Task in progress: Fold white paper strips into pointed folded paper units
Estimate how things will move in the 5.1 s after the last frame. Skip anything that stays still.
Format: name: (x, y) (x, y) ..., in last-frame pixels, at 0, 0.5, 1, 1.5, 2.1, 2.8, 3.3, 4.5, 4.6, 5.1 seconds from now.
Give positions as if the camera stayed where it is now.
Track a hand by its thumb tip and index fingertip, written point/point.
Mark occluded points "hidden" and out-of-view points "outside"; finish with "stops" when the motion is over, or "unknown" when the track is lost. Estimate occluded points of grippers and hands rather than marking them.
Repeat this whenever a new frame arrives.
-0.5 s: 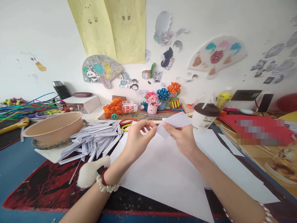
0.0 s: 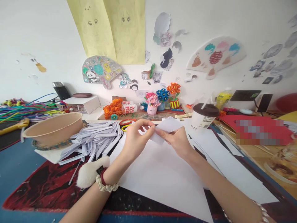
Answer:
small white paper piece: (167, 126) (168, 126) (183, 117) (168, 126) (168, 126) (170, 125) (174, 123) (177, 121) (183, 118) (169, 124)
right hand: (156, 130)/(159, 130) (156, 130)/(159, 130) (169, 119)/(175, 123) (156, 130)/(157, 129) (157, 130)/(158, 128) (159, 127)/(162, 128) (163, 123)/(168, 126) (166, 121)/(173, 125) (169, 118)/(177, 125) (159, 126)/(163, 128)

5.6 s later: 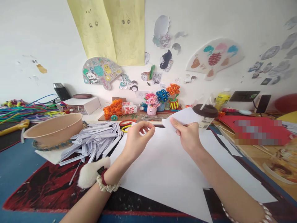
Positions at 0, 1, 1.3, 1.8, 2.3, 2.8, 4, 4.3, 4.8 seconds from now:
small white paper piece: (183, 118) (159, 127) (156, 129) (160, 125) (161, 124) (162, 125) (159, 132) stops
left hand: (154, 128)/(154, 131) (157, 131)/(154, 122) (161, 134)/(154, 122) (160, 130)/(162, 122) (149, 121)/(155, 125) (149, 122)/(157, 123) (159, 129)/(161, 128) (160, 130)/(160, 129) (153, 129)/(154, 133)
right hand: (169, 119)/(176, 125) (157, 129)/(167, 138) (155, 134)/(162, 140) (154, 137)/(157, 129) (164, 123)/(165, 126) (165, 121)/(168, 126) (155, 136)/(163, 133) (154, 138)/(163, 134) (160, 129)/(159, 119)

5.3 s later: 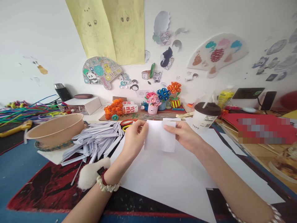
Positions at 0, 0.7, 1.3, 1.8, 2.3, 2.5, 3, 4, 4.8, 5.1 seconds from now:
small white paper piece: (160, 136) (159, 147) (161, 154) (161, 154) (160, 152) (161, 152) (163, 145) stops
left hand: (148, 124)/(149, 128) (160, 133)/(156, 133) (162, 138)/(160, 142) (162, 135)/(158, 138) (162, 134)/(158, 137) (161, 134)/(158, 137) (158, 130)/(154, 135) (153, 133)/(152, 138) stops
right hand: (164, 127)/(161, 128) (160, 133)/(159, 136) (160, 138)/(161, 143) (161, 135)/(160, 139) (161, 134)/(160, 139) (161, 134)/(159, 138) (162, 129)/(163, 133) (161, 134)/(161, 135) (161, 136)/(164, 135) (161, 136)/(164, 134)

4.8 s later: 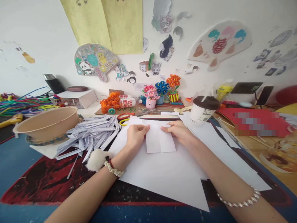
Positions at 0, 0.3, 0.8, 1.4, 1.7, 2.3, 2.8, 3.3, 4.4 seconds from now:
left hand: (150, 126)/(148, 134) (149, 125)/(148, 134) (149, 126)/(147, 134) (149, 129)/(148, 137) (148, 131)/(147, 138) (149, 132)/(147, 139) (150, 130)/(147, 138) (148, 134)/(147, 141) (150, 134)/(149, 141)
right hand: (158, 130)/(161, 129) (158, 130)/(161, 128) (159, 126)/(161, 126) (161, 124)/(159, 116) (160, 127)/(157, 119) (160, 126)/(158, 118) (163, 129)/(165, 136) (162, 130)/(164, 135) (164, 127)/(165, 132)

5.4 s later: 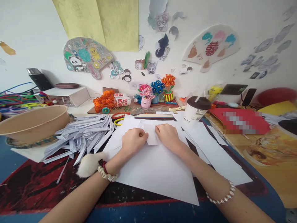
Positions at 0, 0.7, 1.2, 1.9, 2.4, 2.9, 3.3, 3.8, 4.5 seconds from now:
small white paper piece: (151, 133) (151, 131) (151, 131) (150, 131) (150, 129) (149, 129) (145, 127) (144, 122) (150, 121)
left hand: (146, 135)/(145, 141) (146, 133)/(146, 138) (148, 134)/(145, 141) (145, 134)/(145, 141) (146, 133)/(144, 139) (145, 133)/(143, 139) (142, 128)/(141, 137) (141, 127)/(142, 133) (144, 126)/(143, 131)
right hand: (158, 127)/(159, 134) (158, 127)/(160, 132) (158, 127)/(159, 131) (158, 127)/(159, 133) (157, 128)/(159, 131) (157, 129)/(158, 134) (160, 124)/(160, 128) (160, 125)/(160, 119) (158, 120)/(160, 119)

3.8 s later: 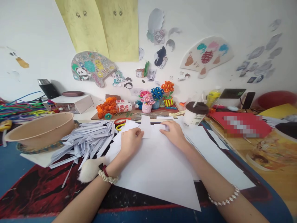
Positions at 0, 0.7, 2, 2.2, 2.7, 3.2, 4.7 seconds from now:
small white paper piece: (146, 127) (151, 126) (133, 117) (137, 116) (151, 133) (150, 128) (151, 138)
left hand: (142, 132)/(143, 138) (145, 131)/(145, 136) (127, 124)/(127, 125) (132, 122)/(131, 123) (146, 132)/(146, 130) (144, 129)/(144, 126) (151, 126)/(153, 131)
right hand: (161, 130)/(160, 124) (158, 125)/(160, 124) (157, 129)/(153, 128) (155, 127)/(152, 128) (150, 132)/(149, 134) (152, 130)/(151, 134) (153, 129)/(154, 131)

